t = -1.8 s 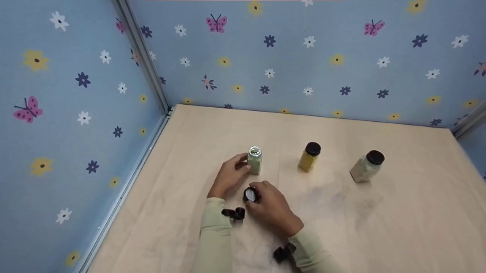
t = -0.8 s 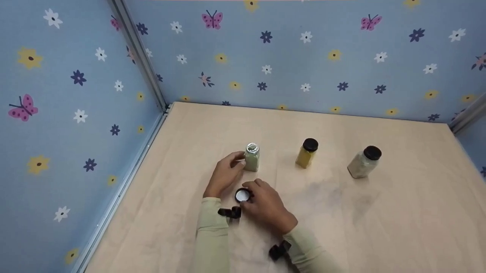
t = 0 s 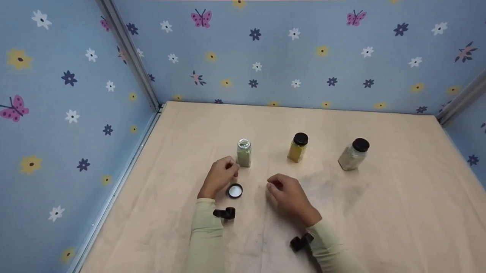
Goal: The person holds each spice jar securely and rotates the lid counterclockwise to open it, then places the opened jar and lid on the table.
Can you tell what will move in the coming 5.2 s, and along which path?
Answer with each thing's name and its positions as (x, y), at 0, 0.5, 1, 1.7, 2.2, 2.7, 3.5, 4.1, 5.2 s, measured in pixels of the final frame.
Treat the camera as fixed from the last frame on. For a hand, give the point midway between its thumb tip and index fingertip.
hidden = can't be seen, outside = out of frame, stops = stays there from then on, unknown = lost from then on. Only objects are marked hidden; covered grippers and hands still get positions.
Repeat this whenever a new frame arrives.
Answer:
left hand: (232, 165) (241, 167) (257, 169) (266, 166) (274, 160) (281, 152) (289, 146) (289, 143) (290, 153)
right hand: (262, 179) (284, 177) (292, 177) (306, 173) stops

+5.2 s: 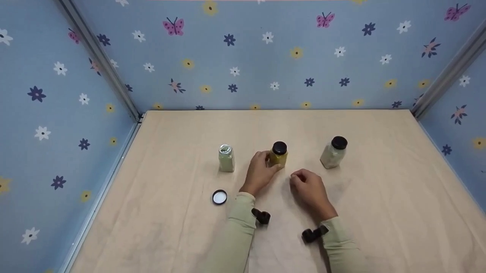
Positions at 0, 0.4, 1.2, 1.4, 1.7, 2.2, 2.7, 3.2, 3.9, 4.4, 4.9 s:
right hand: (286, 173) (288, 170) (287, 156) (283, 151) (276, 150) stops

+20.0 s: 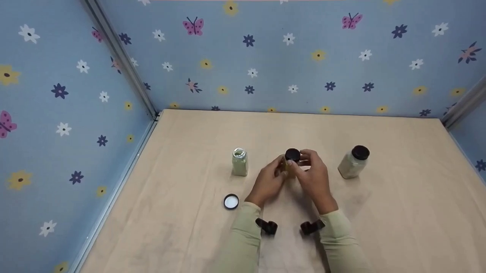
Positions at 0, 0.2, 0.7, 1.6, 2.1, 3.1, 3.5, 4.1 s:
black screw lid: (292, 155) (292, 157) (292, 156) (292, 155) (293, 154) (301, 151) (305, 154) (310, 161)
right hand: (289, 153) (289, 156) (290, 152) (289, 152) (289, 151) (298, 149) (301, 152) (307, 158)

